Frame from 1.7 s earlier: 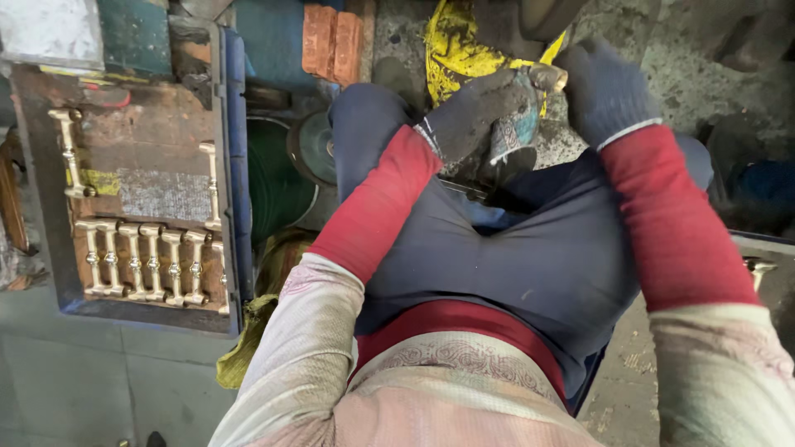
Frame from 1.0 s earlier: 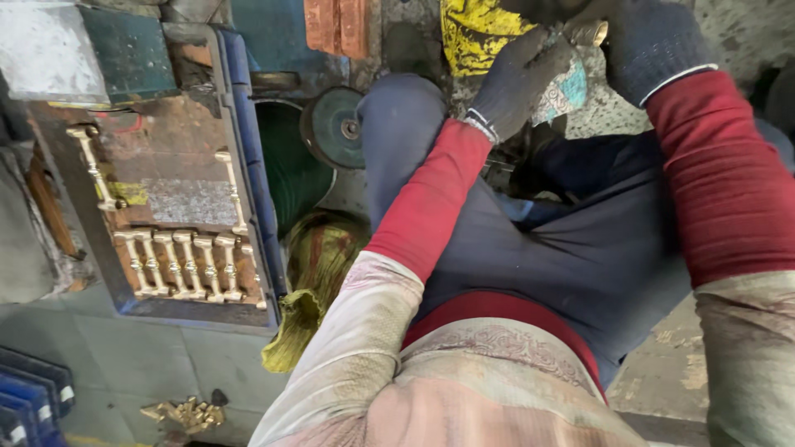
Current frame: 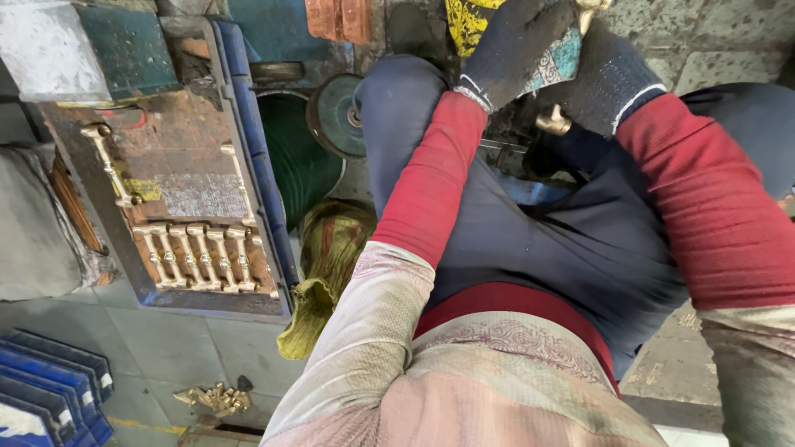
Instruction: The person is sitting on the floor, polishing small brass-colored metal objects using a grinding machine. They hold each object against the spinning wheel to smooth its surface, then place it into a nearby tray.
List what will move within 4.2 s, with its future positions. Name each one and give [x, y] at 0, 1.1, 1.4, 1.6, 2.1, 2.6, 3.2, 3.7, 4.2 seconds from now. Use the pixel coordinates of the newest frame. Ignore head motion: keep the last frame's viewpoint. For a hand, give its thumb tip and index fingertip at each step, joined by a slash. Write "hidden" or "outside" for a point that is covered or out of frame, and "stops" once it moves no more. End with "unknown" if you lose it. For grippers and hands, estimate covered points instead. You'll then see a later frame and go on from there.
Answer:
brass double-T fitting: [571, 65] [552, 33] [575, 120] [575, 120] [573, 29] outside outside [555, 52] [549, 55]
teal patterned cloth: [555, 62] [519, 102] [507, 114] [523, 122] [528, 91] [550, 61] [549, 50] [541, 51] [540, 42]
left hand: [564, 13]/[568, 17] outside/[556, 4] [537, 32]/[569, 35] [561, 99]/[577, 50] [547, 37]/[555, 43] [550, 18]/[559, 2] [551, 6]/outside [550, 4]/[554, 1] [554, 28]/outside
right hand: [542, 95]/[557, 41] [545, 16]/[535, 26] [567, 132]/[546, 133] [555, 114]/[531, 116] [564, 44]/[587, 3] outside [564, 37]/[573, 4] [508, 68]/[510, 27] [514, 85]/[507, 68]

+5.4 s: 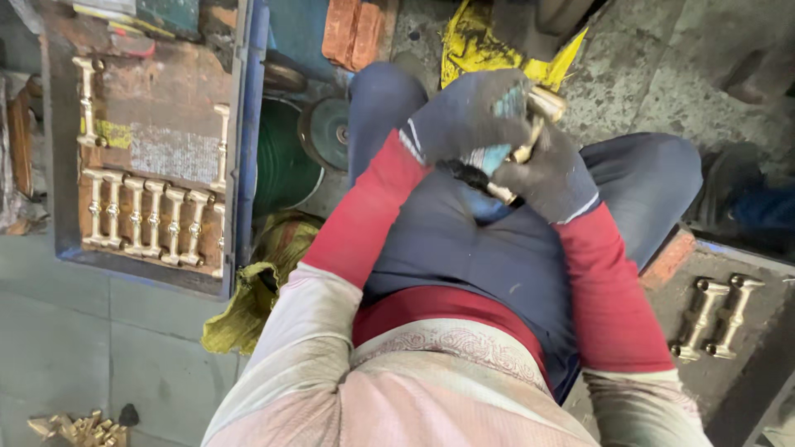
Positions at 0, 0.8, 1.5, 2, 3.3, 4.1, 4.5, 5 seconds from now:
brass double-T fitting: [527, 143] [560, 221] [525, 98] [528, 94] [547, 113] [521, 68] [510, 66] [537, 79]
orange polishing compound bar: [668, 258] [668, 258] [668, 258] [668, 258] [668, 258] [651, 168] [521, 102] [756, 183]
teal patterned cloth: [493, 151] [520, 210] [513, 94] [504, 143] [508, 167] [495, 111] [498, 119] [502, 130]
left hand: [525, 132]/[522, 103] [550, 258]/[570, 165] [536, 52]/[516, 59] [522, 120]/[521, 78] [549, 144]/[545, 108] [521, 85]/[508, 78] [501, 72]/[503, 74] [537, 110]/[535, 86]
right hand: [505, 169]/[498, 138] [559, 185]/[565, 141] [502, 95]/[522, 65] [508, 114]/[510, 86] [557, 91]/[539, 84] [600, 155]/[587, 153] [522, 66]/[506, 74] [719, 192]/[776, 185]

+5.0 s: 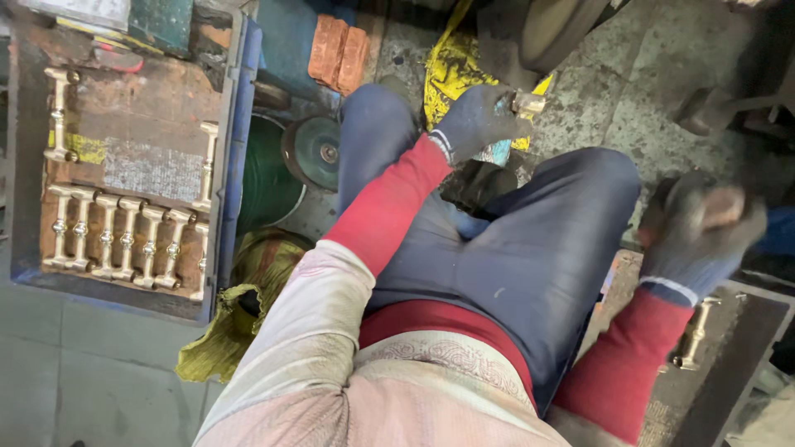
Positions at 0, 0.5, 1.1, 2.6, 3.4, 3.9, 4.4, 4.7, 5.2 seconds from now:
brass double-T fitting: [528, 106] [574, 136] [537, 95] [509, 134] [494, 127] [510, 132] [524, 113] [530, 89] [530, 96]
orange polishing compound bar: [718, 206] [642, 261] stops
teal patterned cloth: [496, 150] [525, 186] [501, 135] [494, 133] [474, 131] [469, 117] [492, 132] [501, 128] [507, 128]
left hand: [529, 132]/[526, 111] [564, 172]/[575, 150] [509, 104]/[525, 104] [504, 100]/[506, 105] [496, 120]/[503, 104] [489, 94]/[493, 111] [519, 107]/[527, 83] [511, 95]/[521, 97] [514, 98]/[515, 101]
right hand: [688, 212]/[735, 207] [542, 175]/[576, 131] [545, 112]/[550, 92] [483, 156]/[515, 131] [488, 115]/[484, 111] [510, 136]/[502, 123] [503, 148]/[507, 110] [530, 96]/[538, 77] [531, 105]/[537, 95]

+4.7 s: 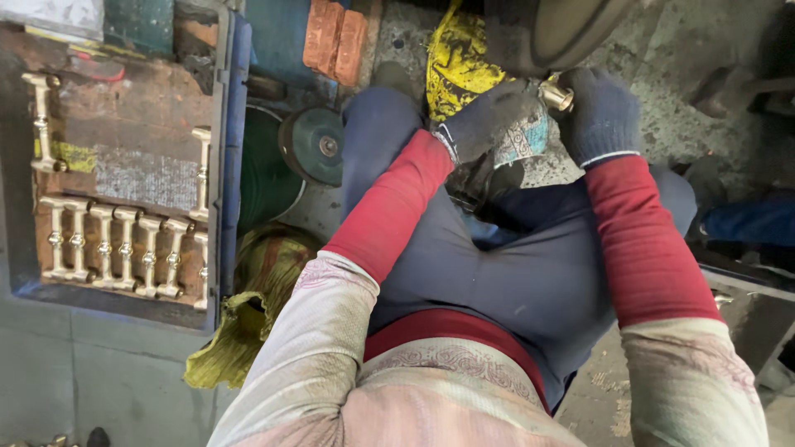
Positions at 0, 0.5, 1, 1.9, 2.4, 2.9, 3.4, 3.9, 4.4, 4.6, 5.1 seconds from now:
brass double-T fitting: [555, 96] [555, 98] [551, 102] [508, 141] [506, 130] [545, 114] [541, 101] [538, 114] [583, 241] stops
teal patterned cloth: [522, 138] [528, 138] [524, 137] [498, 132] [504, 136] [511, 141] [519, 128] [515, 139] [552, 241] [556, 248] [555, 237]
left hand: [534, 104]/[545, 103] [537, 105]/[538, 107] [533, 107]/[528, 92] [506, 121]/[517, 101] [504, 96]/[518, 96] [531, 115]/[538, 109] [542, 94]/[537, 87] [538, 99]/[541, 103] [589, 276]/[605, 201] [590, 280]/[608, 211] [585, 282]/[615, 198]
right hand: [555, 102]/[565, 82] [554, 106]/[561, 95] [519, 152]/[537, 135] [492, 159]/[485, 149] [516, 99]/[510, 105] [526, 132]/[542, 111] [515, 124]/[538, 94] [506, 154]/[513, 112] [565, 216]/[594, 187] [569, 219]/[595, 191] [567, 214]/[587, 186]

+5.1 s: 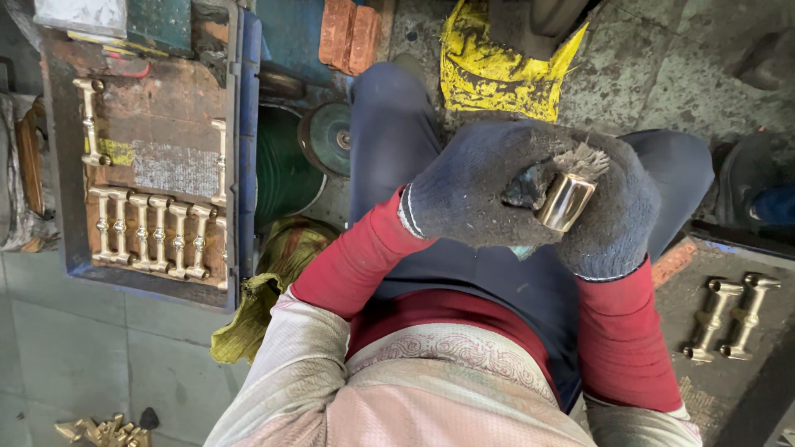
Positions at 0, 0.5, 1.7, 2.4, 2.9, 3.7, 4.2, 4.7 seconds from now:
brass double-T fitting: [566, 202] [554, 122] [515, 105] [507, 97] [517, 124] [543, 62] [525, 66] [502, 105]
teal patterned cloth: [524, 190] [498, 125] [505, 110] [499, 92] [468, 117] [517, 109] [510, 100] [501, 101]
left hand: [557, 235]/[582, 145] [551, 90]/[568, 58] [525, 76]/[513, 80] [507, 64]/[514, 79] [511, 87]/[528, 63] [522, 75]/[528, 54] [518, 71]/[518, 71] [511, 79]/[512, 78]
right hand: [552, 178]/[570, 147] [523, 168]/[526, 147] [490, 125]/[492, 101] [486, 145]/[489, 123] [519, 148]/[512, 136] [548, 89]/[554, 62] [505, 103]/[491, 92] [494, 116]/[493, 103]

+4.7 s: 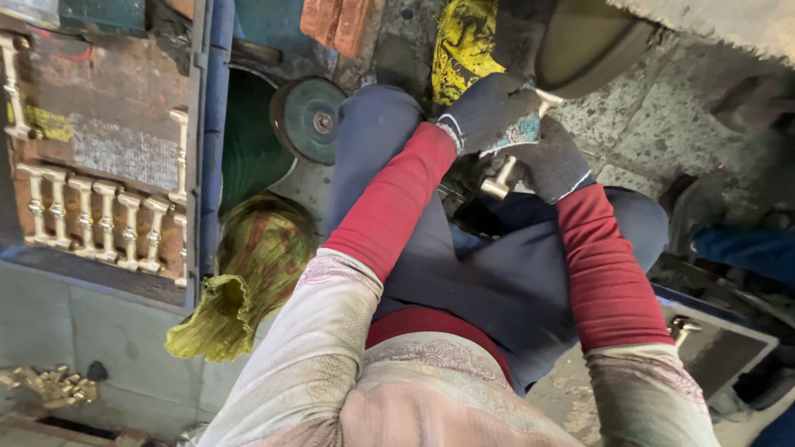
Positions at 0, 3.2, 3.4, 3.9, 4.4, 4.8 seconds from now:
brass double-T fitting: [522, 143] [632, 322] stops
brass double-T fitting: [14, 86] [65, 102] [413, 115] [518, 80] [528, 84] [562, 168]
orange polishing compound bar: hidden hidden [696, 260] [528, 129] [564, 134] [653, 271]
teal patterned cloth: [519, 132] [154, 129] hidden hidden hidden [527, 194]
left hand: [535, 112]/[534, 108] [123, 87]/[91, 79] [414, 141]/[401, 117] [508, 92]/[503, 85] [520, 103]/[511, 89] [553, 179]/[554, 151]

